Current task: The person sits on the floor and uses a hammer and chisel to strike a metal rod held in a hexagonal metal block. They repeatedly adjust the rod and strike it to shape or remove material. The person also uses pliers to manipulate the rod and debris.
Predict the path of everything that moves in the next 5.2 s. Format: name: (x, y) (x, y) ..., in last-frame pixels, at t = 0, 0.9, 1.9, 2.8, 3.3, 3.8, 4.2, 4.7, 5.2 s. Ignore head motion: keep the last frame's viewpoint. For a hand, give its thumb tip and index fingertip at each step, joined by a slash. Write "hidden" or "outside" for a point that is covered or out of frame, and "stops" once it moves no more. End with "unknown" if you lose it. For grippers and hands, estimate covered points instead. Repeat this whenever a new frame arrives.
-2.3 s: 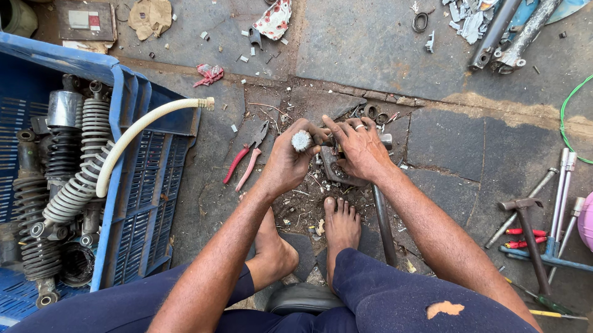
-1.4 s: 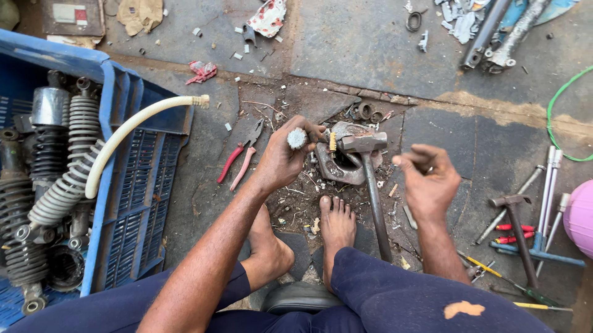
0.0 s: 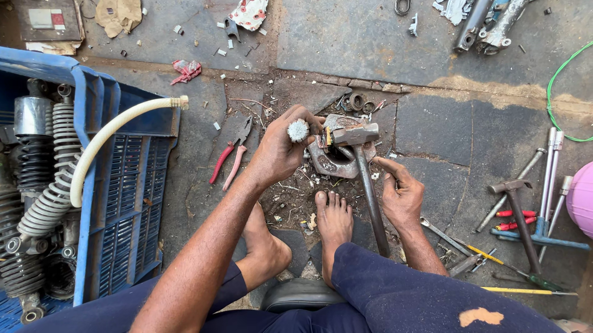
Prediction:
steel chisel: (301, 131) (299, 128) (309, 133) (325, 123) (315, 109) (290, 115) (271, 115) (315, 109) (324, 106)
small sledgehammer: (366, 180) (366, 180) (368, 182) (284, 190) (345, 157) (391, 173) (402, 181) (407, 176) (405, 177)
left hand: (312, 137)/(316, 129) (316, 136)/(313, 128) (319, 140)/(318, 128) (320, 128)/(326, 115) (318, 122)/(321, 108) (306, 122)/(309, 114) (288, 120)/(289, 112) (329, 120)/(329, 111) (335, 119)/(331, 110)
right hand: (387, 174)/(380, 161) (383, 176)/(387, 171) (358, 199)/(362, 199) (411, 172)/(398, 119) (405, 181)/(408, 134) (385, 191)/(393, 189) (393, 196)/(398, 202) stops

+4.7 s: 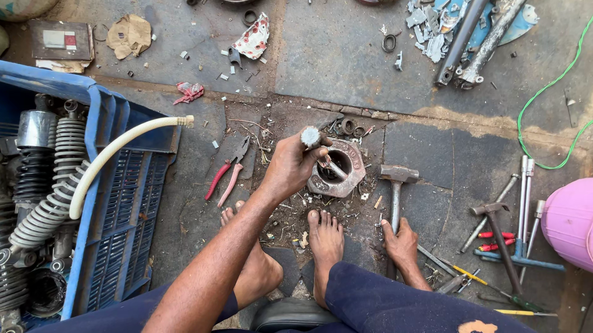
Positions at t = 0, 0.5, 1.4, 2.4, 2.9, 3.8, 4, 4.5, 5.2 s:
steel chisel: (313, 140) (322, 138) (325, 153) (321, 134) (319, 125) (305, 154) (315, 160) (321, 149) (343, 127)
small sledgehammer: (396, 203) (393, 205) (456, 163) (385, 173) (389, 202) (384, 214) (383, 213) (382, 217) (524, 142)
left hand: (326, 150)/(326, 142) (332, 150)/(328, 141) (331, 166)/(327, 151) (343, 157)/(343, 146) (327, 144)/(324, 137) (322, 159)/(321, 151) (322, 163)/(327, 156) (329, 158)/(329, 146) (337, 142)/(344, 121)
right hand: (385, 222)/(390, 227) (382, 222)/(387, 228) (436, 213)/(460, 172) (398, 207)/(401, 164) (375, 224)/(379, 226) (376, 232)/(383, 232) (375, 233)/(382, 232) (372, 233)/(378, 234) (487, 187)/(534, 143)

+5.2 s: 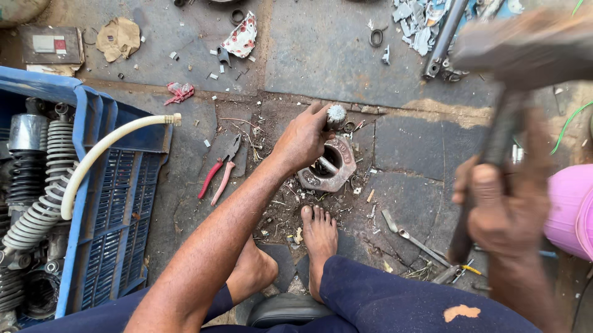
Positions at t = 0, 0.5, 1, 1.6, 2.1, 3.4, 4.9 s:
steel chisel: (334, 117) (334, 112) (339, 117) (284, 164) (274, 169) (275, 164) (285, 199)
small sledgehammer: (505, 120) (442, 120) (416, 115) (408, 193) (390, 201) (386, 223) (386, 223)
pliers with two red handles: (490, 230) (490, 230) (490, 230) (490, 230) (490, 230) (490, 230) (496, 244)
left hand: (328, 133)/(334, 112) (328, 129)/(332, 108) (332, 138)/(337, 114) (301, 166)/(299, 154) (286, 171)/(288, 163) (264, 164)/(268, 159) (230, 175)/(215, 175)
right hand: (473, 169)/(518, 122) (432, 168)/(449, 107) (407, 150)/(416, 96) (399, 212)/(413, 205) (388, 221)/(402, 213) (333, 217)/(339, 205) (477, 241)/(472, 244)

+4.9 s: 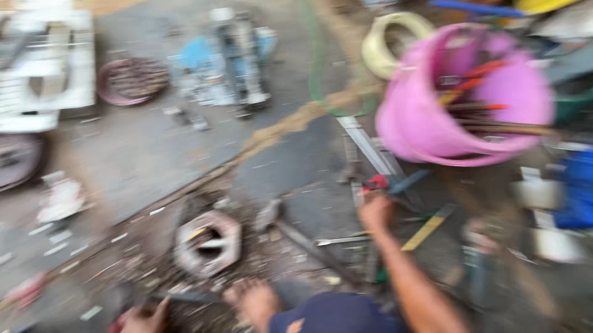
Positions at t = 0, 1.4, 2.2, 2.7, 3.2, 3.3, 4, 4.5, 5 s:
pliers with two red handles: (375, 184) (212, 269) (192, 293) (164, 286) (156, 285) (154, 286) (161, 264) (163, 260) (161, 258)
left hand: (144, 298)/(133, 307) (205, 286)/(207, 284) (210, 299)/(207, 291) (185, 308)/(184, 294) (158, 289)/(174, 291) (158, 289)/(173, 286) (177, 275)/(165, 275) stops
right hand: (373, 187)/(374, 191) (233, 289)/(225, 299) outside/(216, 308) (229, 323)/(240, 309) (232, 320)/(242, 308) (231, 320)/(240, 306) (234, 317)/(237, 295) (234, 316)/(241, 299) (235, 315)/(238, 291)

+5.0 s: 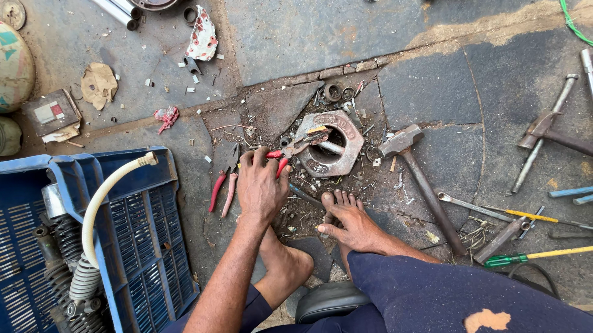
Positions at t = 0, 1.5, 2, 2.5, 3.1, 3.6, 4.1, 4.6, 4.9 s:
left hand: (289, 169)/(276, 165) (287, 163)/(274, 156) (287, 162)/(276, 156) (289, 163)/(276, 159) (289, 164)/(277, 158) (281, 159)/(275, 144) stops

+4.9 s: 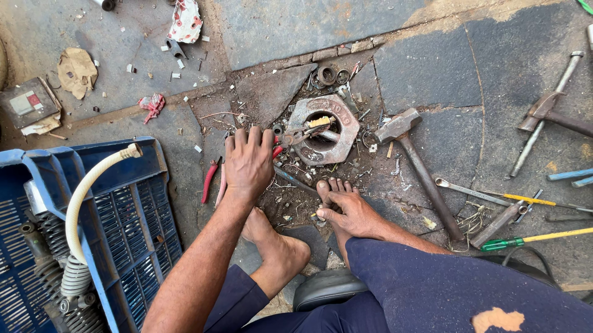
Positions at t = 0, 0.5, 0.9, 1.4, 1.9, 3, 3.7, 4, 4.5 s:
pliers with two red handles: (281, 142) (236, 159) (85, 247) outside outside outside outside outside (39, 321)
pliers with red and pink handles: (214, 172) (214, 172) (214, 172) (216, 170) hidden (61, 299) (127, 318) (179, 324) (193, 316)
small copper coil with yellow insulation: (319, 124) (276, 131) (117, 196) (28, 233) (17, 245) (86, 278) (139, 280) (200, 286) (235, 248)
left hand: (270, 148)/(265, 137) (232, 168)/(221, 155) (86, 270)/(64, 248) outside outside outside outside (94, 329)/(75, 319) outside/(71, 332)
right hand: (321, 215)/(328, 208) (316, 215)/(320, 194) (310, 154)/(301, 115) (217, 177)/(237, 171) (222, 144)/(229, 118) (134, 300)/outside (159, 330)/(125, 266) (205, 328)/(181, 282) (230, 321)/(196, 279)

